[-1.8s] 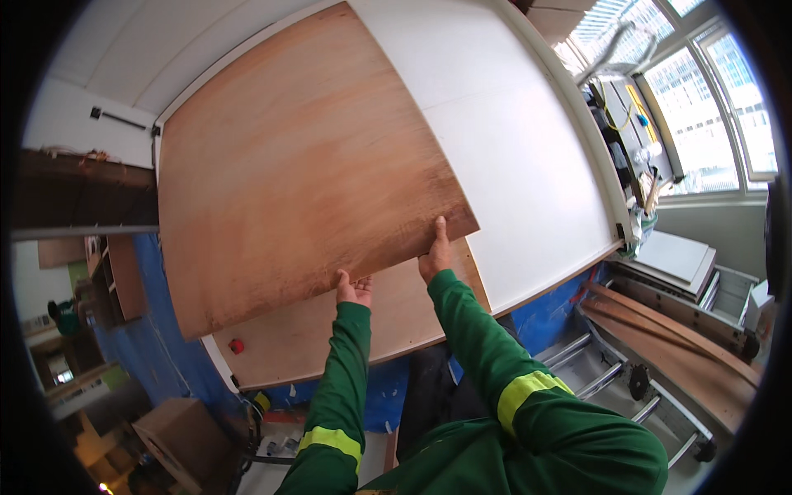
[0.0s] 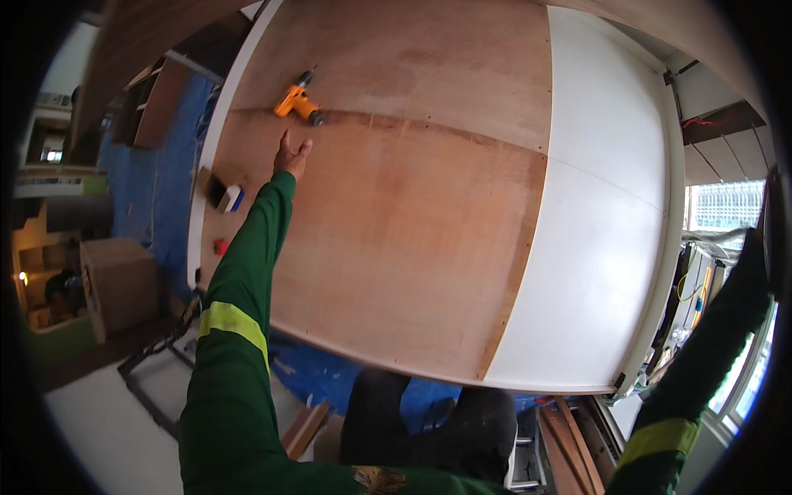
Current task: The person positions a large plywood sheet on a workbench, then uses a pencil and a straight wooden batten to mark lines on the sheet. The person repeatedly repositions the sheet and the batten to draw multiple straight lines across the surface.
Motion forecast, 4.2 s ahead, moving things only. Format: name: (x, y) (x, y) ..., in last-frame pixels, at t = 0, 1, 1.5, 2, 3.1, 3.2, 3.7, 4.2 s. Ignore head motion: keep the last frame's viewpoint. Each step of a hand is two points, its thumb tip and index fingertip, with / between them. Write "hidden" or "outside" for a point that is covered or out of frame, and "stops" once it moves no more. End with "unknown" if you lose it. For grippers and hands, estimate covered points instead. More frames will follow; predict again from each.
large plywood sheet: hidden hidden hidden (424, 128) (414, 156) (403, 158) (422, 161) (447, 157)
orange cordless drill: (297, 100) (323, 246) (318, 314) stops
small open cardboard box: (222, 193) (222, 193) (226, 189) (242, 272) (237, 278) stops
left hand: (312, 138)/(288, 126) (337, 289)/(334, 271) (235, 205)/(228, 191) (264, 293)/(242, 275) (384, 249)/(393, 243) (384, 251)/(395, 245) (377, 247)/(387, 262) (359, 241)/(360, 259)

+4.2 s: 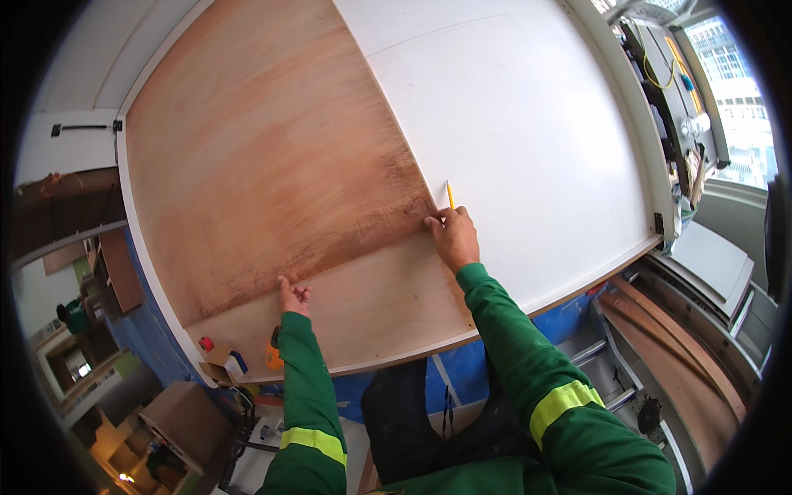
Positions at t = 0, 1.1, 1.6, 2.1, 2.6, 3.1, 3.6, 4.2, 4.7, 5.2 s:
large plywood sheet: (260, 155) (260, 122) (257, 76) stops
yellow pencil: (452, 204) (479, 88) (458, 84) (373, 81) (358, 91) (359, 91) (361, 93) stops
left hand: (278, 274)/(291, 287) (327, 77)/(300, 71) (319, 47)/(294, 47) stops
right hand: (432, 219)/(440, 216) (467, 85)/(483, 68) (440, 95)/(459, 66) (366, 77)/(378, 65) (352, 91)/(363, 75) (353, 92)/(363, 75) (355, 94)/(365, 76) (359, 93)/(367, 75) stops

